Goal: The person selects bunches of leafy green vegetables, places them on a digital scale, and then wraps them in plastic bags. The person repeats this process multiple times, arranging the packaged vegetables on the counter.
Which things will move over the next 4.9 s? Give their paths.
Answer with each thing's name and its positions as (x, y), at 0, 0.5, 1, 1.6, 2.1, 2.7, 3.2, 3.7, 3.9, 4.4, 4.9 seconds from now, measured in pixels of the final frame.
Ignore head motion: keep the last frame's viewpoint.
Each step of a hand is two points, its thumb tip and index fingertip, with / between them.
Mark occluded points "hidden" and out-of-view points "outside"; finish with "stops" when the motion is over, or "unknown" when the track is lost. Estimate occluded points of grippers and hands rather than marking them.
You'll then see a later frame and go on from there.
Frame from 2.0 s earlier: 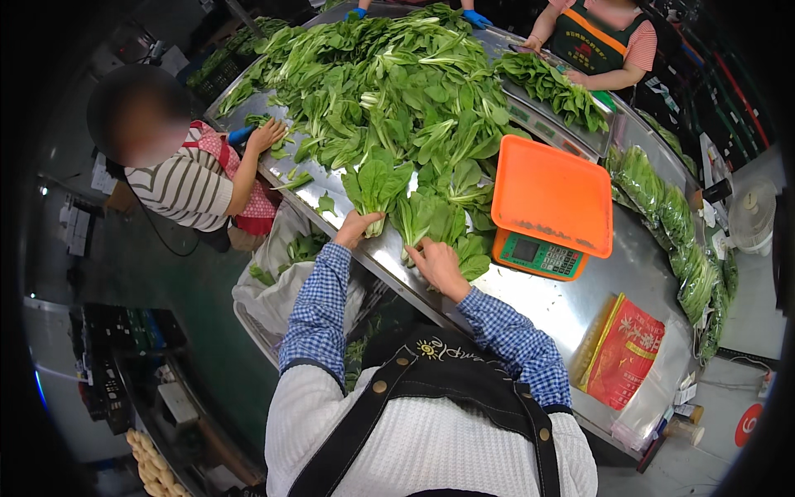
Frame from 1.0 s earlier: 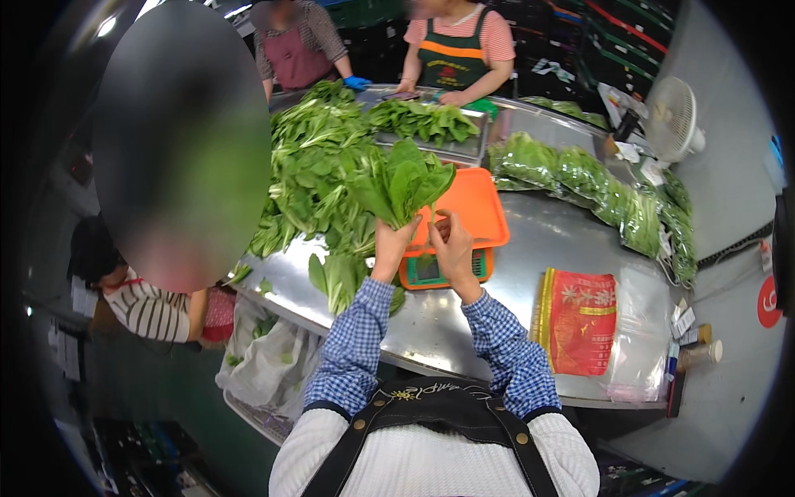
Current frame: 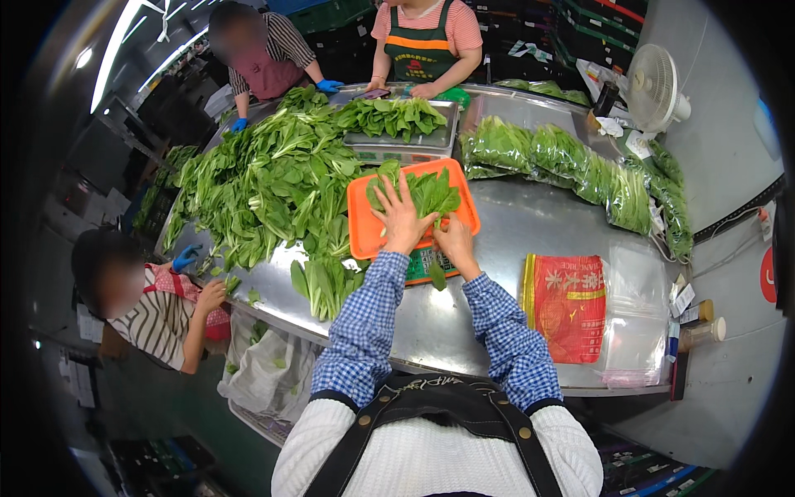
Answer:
narrow green leaf: (436, 272) (429, 272) hidden hidden (436, 314) stops
left hand: (432, 215)/(397, 174) (432, 205)/(396, 176) (439, 211)/(405, 176) (442, 215)/(407, 176) (404, 229)/(390, 224) (409, 220)/(393, 214) (427, 221)/(417, 223) (318, 266)/(310, 269) (317, 301)/(301, 302) (338, 306)/(332, 309) (352, 303)/(342, 294)
right hand: (434, 229)/(443, 216) (435, 229)/(436, 225) (435, 248)/(445, 237) (432, 308)/(432, 303) (433, 221)/(453, 210) (414, 224)/(439, 195) (441, 221)/(451, 203) (457, 248)/(457, 243) (404, 315)/(407, 310) (353, 313)/(363, 301) (360, 313)/(368, 296)

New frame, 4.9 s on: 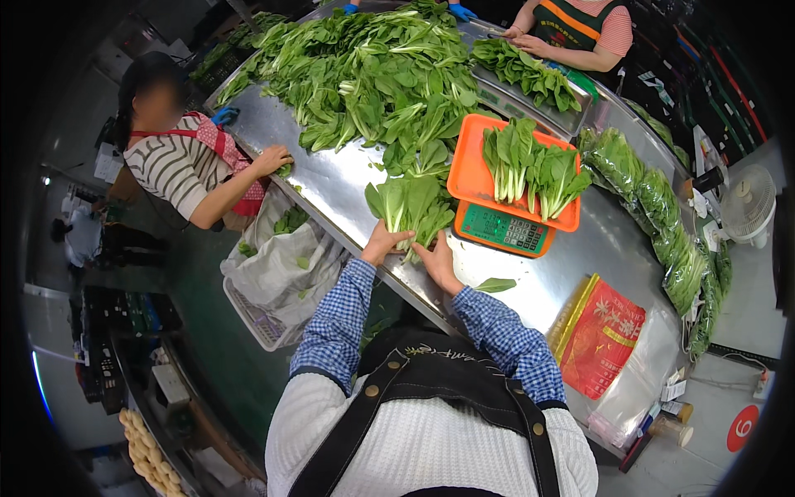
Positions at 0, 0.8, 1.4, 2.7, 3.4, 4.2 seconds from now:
bunch of bok choy: (532, 168) (532, 168) (532, 168) (532, 168) (532, 168) (555, 169)
bunch of bok choy: (411, 214) (401, 222) (403, 211) (477, 155) (484, 152) (490, 151)
left hand: (413, 233)/(403, 218) (404, 241)/(388, 227) (409, 240)/(397, 218) (410, 174)/(395, 190) (483, 154)/(432, 130) (503, 164)/(457, 128)
right hand: (415, 246)/(429, 232) (421, 243)/(431, 232) (426, 234)/(437, 218) (598, 273)/(599, 274) (559, 221)/(583, 215) (540, 188)/(569, 179)

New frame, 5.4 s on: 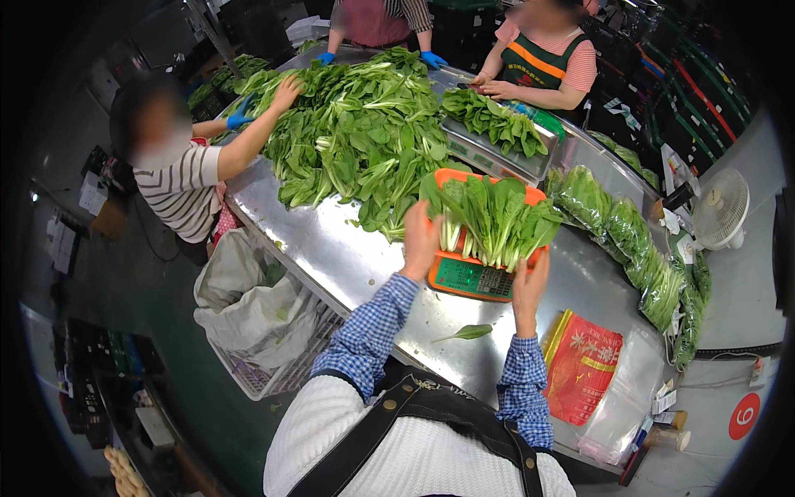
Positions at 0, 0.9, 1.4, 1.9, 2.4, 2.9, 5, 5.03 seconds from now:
bunch of bok choy: (494, 221) (497, 221) (497, 221) (497, 221) (497, 221) (489, 212) (479, 212) (479, 212)
single bok choy plant: hidden (376, 208) (438, 221) (470, 221) (481, 210) (497, 212) hidden hidden
broad green leaf: hidden hidden (466, 291) (503, 352) (442, 339) hidden hidden hidden
left hand: (445, 222)/(424, 203) (370, 240)/(381, 237) (435, 263)/(444, 258) (452, 261)/(462, 254) (496, 242)/(489, 233) (501, 259)/(491, 245) (443, 220)/(420, 196) (443, 220)/(423, 197)
right hand: (524, 260)/(544, 247) (469, 288)/(471, 281) (452, 286)/(456, 276) (480, 331)/(486, 321) (519, 281)/(520, 284) (504, 233)/(513, 241) (499, 227)/(534, 213) (500, 227)/(534, 213)

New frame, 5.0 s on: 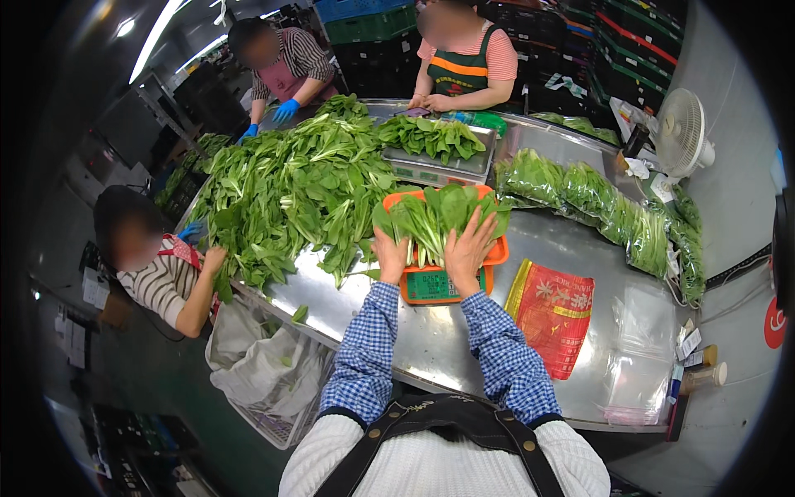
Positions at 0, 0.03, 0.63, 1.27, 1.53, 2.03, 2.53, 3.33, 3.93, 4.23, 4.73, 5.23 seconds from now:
bunch of bok choy: (439, 224) (439, 224) (443, 223) (440, 223) (442, 224) (460, 216) (544, 322) (534, 321) (537, 320) (532, 309) (525, 323) (523, 324)
red and yellow wrapping sheet: (551, 316) (551, 316) (551, 316) (551, 316) (551, 316) (551, 316) (551, 316) (551, 321) (553, 318) (543, 324) (547, 332) (542, 342)
left hand: (405, 240)/(379, 225) (405, 241)/(382, 225) (420, 225)/(392, 216) (409, 217)/(379, 218) (409, 215)/(380, 216) (449, 213)/(443, 202) (532, 329)/(517, 310) (537, 346)/(524, 289) (531, 343)/(526, 294) (525, 331)/(534, 300) (515, 350)/(529, 316) (524, 304)/(525, 292)
right hand: (454, 231)/(481, 207) (454, 231)/(481, 207) (459, 239)/(493, 219) (456, 227)/(486, 217) (462, 229)/(487, 216) (461, 231)/(487, 216) (537, 341)/(563, 333) (545, 343)/(539, 330) (560, 365)/(558, 355) (538, 336)/(533, 330) (519, 342)/(526, 316) (524, 341)/(533, 322)

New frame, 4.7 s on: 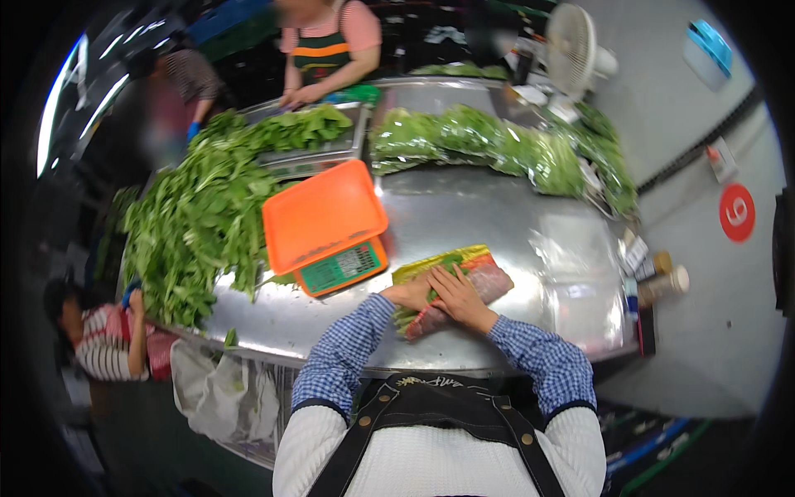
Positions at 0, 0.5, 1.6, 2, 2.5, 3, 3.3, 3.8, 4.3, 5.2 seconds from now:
bunch of bok choy: (435, 283) (436, 285) (436, 289) (438, 257) (586, 255) hidden hidden hidden (599, 319) (561, 276)
red and yellow wrapping sheet: (457, 288) (460, 297) (466, 302) (456, 307) (573, 322) (609, 375) (608, 371) (611, 370) (591, 364) (552, 327)
clear plastic bag: hidden hidden hidden hidden (613, 301) (613, 301) (612, 299) (609, 300) (612, 299) (588, 269)
left hand: (438, 312)/(444, 273) (435, 263)/(433, 250) (428, 310)/(416, 280) (438, 298)/(420, 287) (563, 329)/(563, 283) (569, 334)/(574, 318) (568, 330)/(572, 320) (567, 328)/(570, 322) (573, 300)/(574, 297) (536, 272)/(543, 264)
right hand: (435, 304)/(431, 276) (440, 301)/(442, 280) (440, 317)/(428, 264) (440, 275)/(445, 245) (571, 306)/(586, 277) (623, 364)/(633, 355) (617, 357)/(634, 346) (616, 356)/(637, 344) (577, 353)/(603, 321) (541, 305)/(560, 274)

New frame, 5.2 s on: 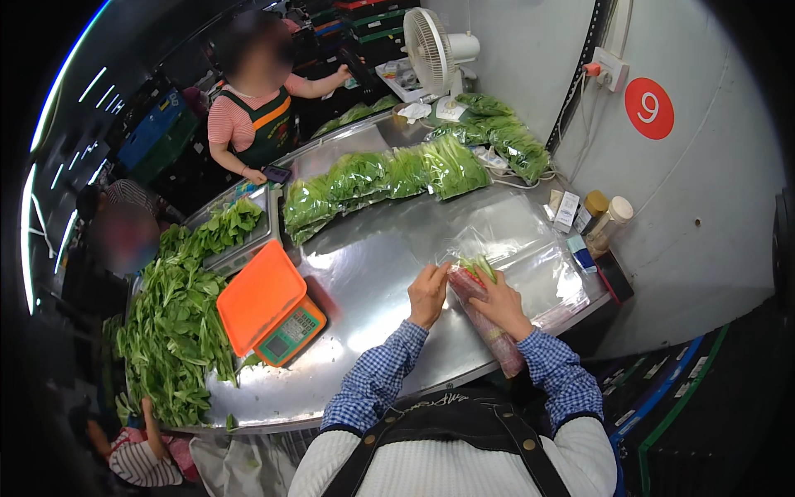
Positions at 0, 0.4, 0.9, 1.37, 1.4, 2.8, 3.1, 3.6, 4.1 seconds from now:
bunch of bok choy: (478, 268) (431, 266) (425, 257) (420, 248) (421, 247) (390, 262) (394, 248) (403, 243) hidden
red and yellow wrapping sheet: (487, 319) (448, 319) (440, 304) (428, 307) (428, 308) (412, 300) (415, 290) (425, 286) (428, 277)
clear plastic bag: (470, 255) (420, 239) (401, 245) (405, 241) (407, 241) (360, 267) (360, 258) (384, 266) (378, 274)
left hand: (449, 276)/(452, 266) (409, 278)/(412, 269) (390, 277)/(390, 271) (397, 277)/(396, 262) (395, 276)/(391, 261) (442, 286)/(438, 281) (446, 292)/(443, 280) (465, 307)/(459, 297) (457, 283)/(453, 261)
right hand: (472, 304)/(477, 267) (433, 297)/(443, 262) (428, 285)/(436, 253) (417, 285)/(427, 251) (417, 285)/(426, 251) (391, 287)/(385, 259) (402, 279)/(401, 250) (398, 270)/(395, 246) (397, 271)/(396, 255)

